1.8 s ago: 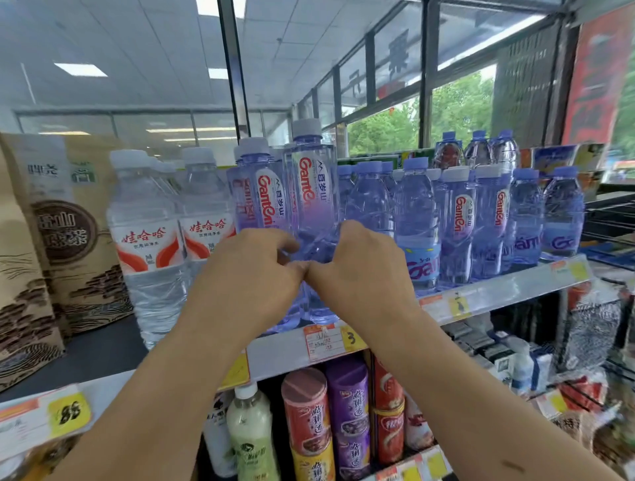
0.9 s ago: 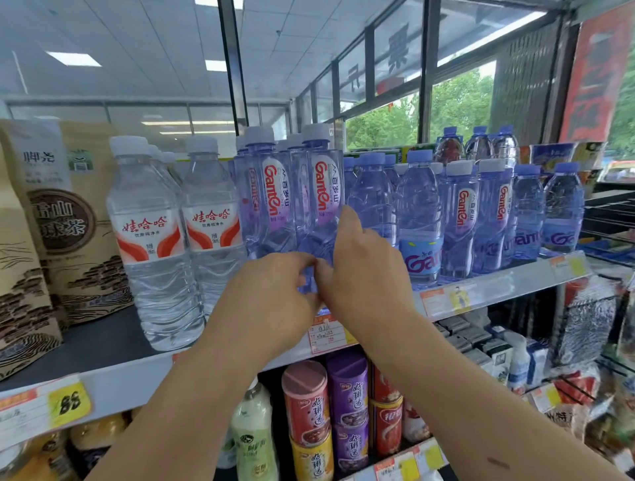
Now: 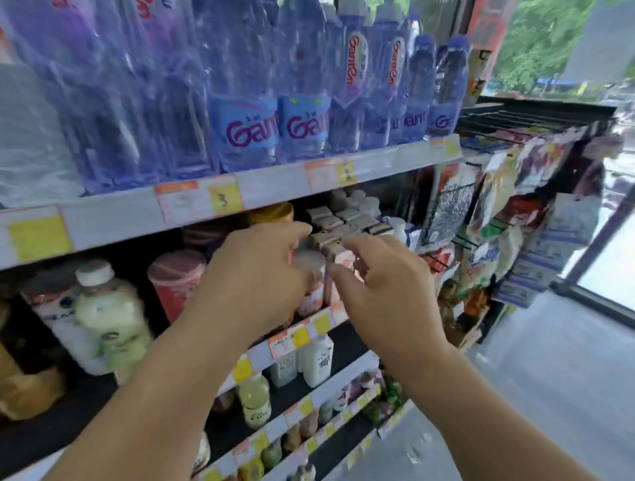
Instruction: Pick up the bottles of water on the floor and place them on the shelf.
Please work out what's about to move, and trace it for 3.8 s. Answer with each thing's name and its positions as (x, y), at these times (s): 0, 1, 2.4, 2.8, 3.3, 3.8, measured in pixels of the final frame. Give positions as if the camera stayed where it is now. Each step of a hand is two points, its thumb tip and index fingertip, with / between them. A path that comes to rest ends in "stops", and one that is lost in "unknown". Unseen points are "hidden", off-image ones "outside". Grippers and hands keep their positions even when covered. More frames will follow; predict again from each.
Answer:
clear Wahaha water bottle with red and white label: (419, 449) (419, 449) (436, 427) (490, 381) (577, 306) hidden
left hand: (320, 268)/(319, 240) (447, 430)/(437, 413) (440, 435)/(429, 410) (506, 394)/(488, 354) (592, 354)/(543, 238) unknown
right hand: (336, 266)/(340, 243) (464, 448)/(463, 437) (436, 420)/(442, 415) (489, 357)/(504, 360) (626, 141)/outside unknown

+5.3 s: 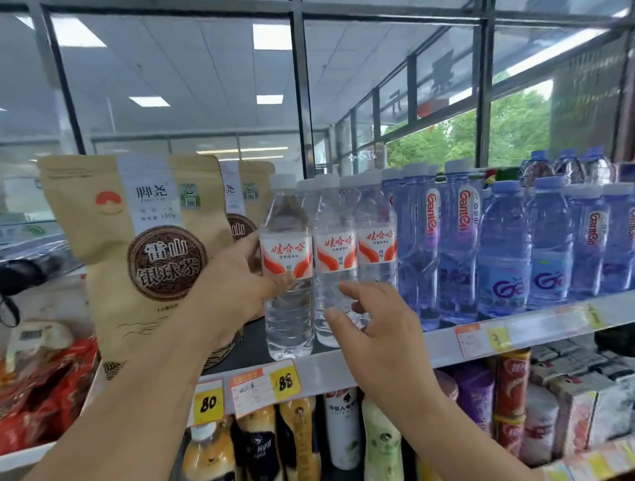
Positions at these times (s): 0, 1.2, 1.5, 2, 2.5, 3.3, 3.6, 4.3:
left hand: (293, 282)/(291, 246) (311, 290)/(300, 253) (328, 288)/(304, 256) (391, 302)/(361, 262) (456, 335)/(416, 277) outside outside unknown
right hand: (330, 309)/(338, 280) (405, 301)/(413, 267) (413, 305)/(416, 269) (453, 328)/(451, 291) (479, 382)/(468, 328) outside outside unknown

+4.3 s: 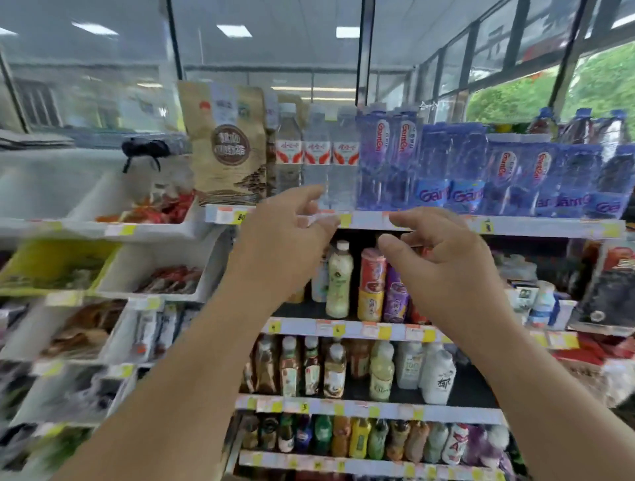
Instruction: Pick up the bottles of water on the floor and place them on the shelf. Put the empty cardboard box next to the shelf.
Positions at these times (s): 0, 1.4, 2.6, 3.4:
left hand: (335, 213)/(323, 181) outside outside outside
right hand: (386, 235)/(387, 214) outside outside outside

